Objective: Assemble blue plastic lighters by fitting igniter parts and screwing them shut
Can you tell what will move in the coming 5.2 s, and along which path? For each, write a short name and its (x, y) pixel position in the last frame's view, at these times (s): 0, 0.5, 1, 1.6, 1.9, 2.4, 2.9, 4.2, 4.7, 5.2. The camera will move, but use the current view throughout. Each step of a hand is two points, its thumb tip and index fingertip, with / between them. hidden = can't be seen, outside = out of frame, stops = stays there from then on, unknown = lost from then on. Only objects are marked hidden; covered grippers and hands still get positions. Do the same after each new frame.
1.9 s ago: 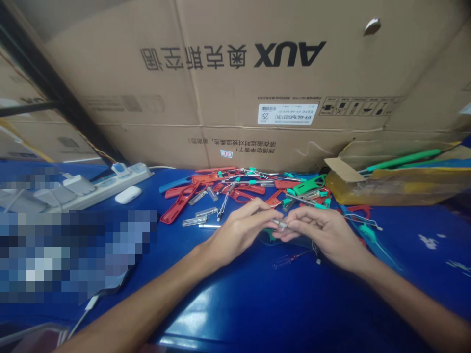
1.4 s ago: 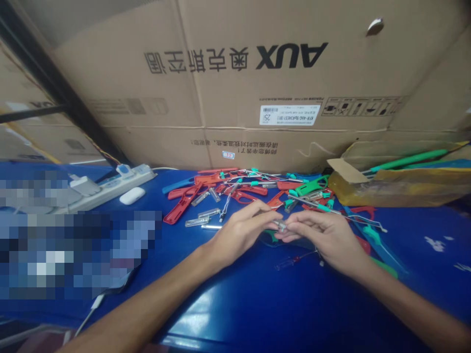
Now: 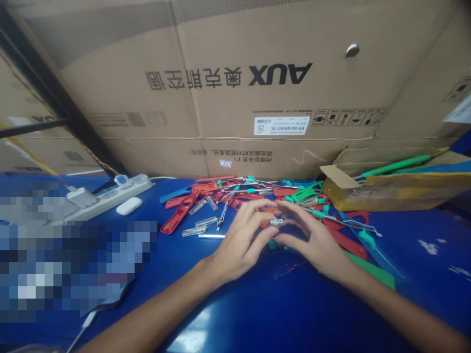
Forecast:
small clear lighter fuel tank: (277, 223) (287, 235) (282, 242) (277, 237) (274, 234) (270, 230) (272, 232) stops
blue lighter body with metal nozzle: (269, 246) (269, 246) (258, 247) stops
left hand: (274, 231)/(282, 221) (279, 238)/(278, 223) (264, 231)/(264, 232) (263, 235)/(260, 237) (261, 228)/(260, 235) (263, 228)/(265, 236) (265, 236)/(267, 238) (265, 239)/(266, 241) (264, 234)/(265, 238) (263, 234)/(262, 239)
right hand: (276, 235)/(273, 205) (289, 243)/(284, 243) (278, 250)/(275, 248) (283, 241)/(263, 226) (283, 242)/(261, 227) (284, 240)/(264, 226) (280, 239)/(269, 232) (283, 242)/(268, 235) (279, 238)/(268, 232) (280, 238)/(270, 231)

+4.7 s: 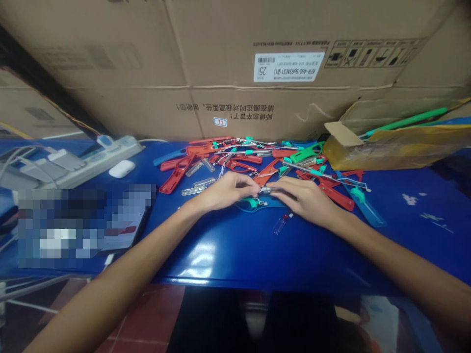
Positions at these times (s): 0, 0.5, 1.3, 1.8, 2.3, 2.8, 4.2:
left hand: (260, 191)/(261, 195) (259, 192)/(258, 197) (260, 195)/(260, 197) (259, 195)/(261, 197) (257, 192)/(259, 193) (247, 205)/(252, 201) (245, 198)/(248, 201)

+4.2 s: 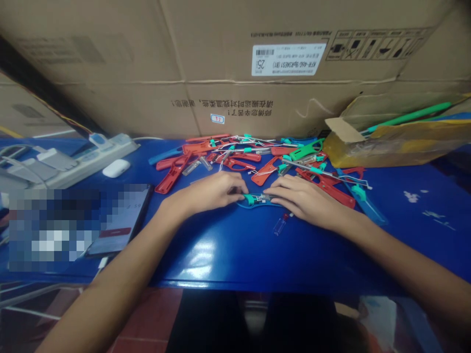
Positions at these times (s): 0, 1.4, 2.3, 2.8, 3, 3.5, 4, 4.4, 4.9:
small clear lighter fuel tank: (265, 198) (267, 198) (271, 198) (277, 196) stops
left hand: (244, 198)/(247, 200) (260, 214)/(256, 197) (211, 142)/(212, 147) (200, 136)/(195, 153) (206, 150)/(203, 174) (207, 150)/(206, 154) (200, 164)/(206, 165) (209, 172)/(209, 165) (210, 170)/(206, 164)
right hand: (273, 201)/(263, 197) (271, 205)/(267, 200) (274, 202)/(266, 196) (272, 207)/(264, 189) (273, 201)/(265, 186) (278, 189)/(269, 189) stops

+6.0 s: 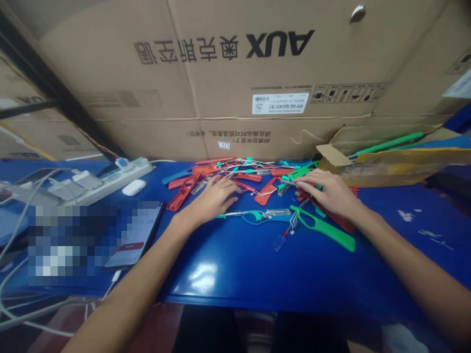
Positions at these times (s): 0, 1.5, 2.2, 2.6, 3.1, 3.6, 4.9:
blue lighter casing half: hidden (314, 162) (270, 208) (271, 211) (270, 214) (267, 214) (269, 218)
left hand: (236, 197)/(241, 196) (237, 193)/(241, 194) (251, 215)/(253, 206) (248, 215)/(248, 209) (246, 219)/(248, 211) (244, 216)/(246, 213) (245, 219)/(245, 217)
right hand: (299, 183)/(293, 184) (323, 171)/(320, 167) (276, 213)/(271, 202) (274, 217)/(268, 206) (273, 223)/(268, 212) stops

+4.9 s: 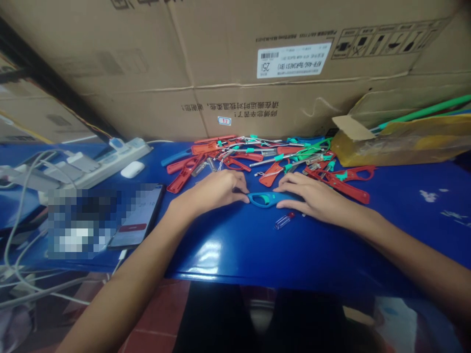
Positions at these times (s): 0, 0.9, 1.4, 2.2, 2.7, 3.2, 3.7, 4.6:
blue lighter body with metal nozzle: (262, 200) (268, 183) (265, 177) (254, 169) (256, 169) (256, 171) (262, 173) (270, 182)
blue lighter casing half: (274, 199) (277, 182) (277, 176) (268, 169) (270, 167) (270, 169) (276, 172) (277, 182)
left hand: (249, 200)/(248, 199) (256, 188)/(257, 177) (254, 179)/(255, 176) (236, 170)/(243, 162) (236, 171)/(243, 163) (238, 172)/(245, 164) (245, 177)/(250, 166) (257, 181)/(265, 175)
right hand: (278, 205)/(273, 194) (287, 186)/(279, 177) (287, 182)/(281, 168) (289, 187)/(291, 181) (293, 180)/(292, 180) (291, 179)/(289, 179) (289, 184)/(283, 163) (284, 187)/(275, 179)

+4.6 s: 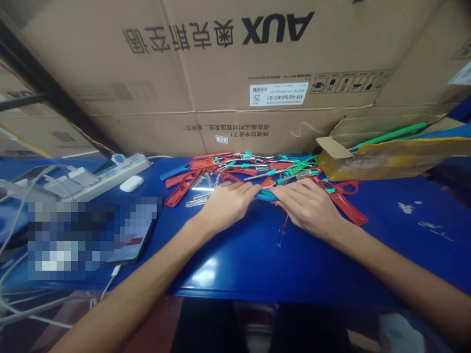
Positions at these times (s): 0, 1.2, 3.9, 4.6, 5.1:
blue lighter body with metal nozzle: (263, 195) (265, 181) (227, 221) stops
blue lighter casing half: (269, 195) (280, 189) (239, 245) (243, 248) (247, 238)
left hand: (251, 194)/(258, 189) (245, 173)/(255, 179) (229, 216)/(232, 211) (240, 216)/(237, 212) (251, 222)/(243, 214)

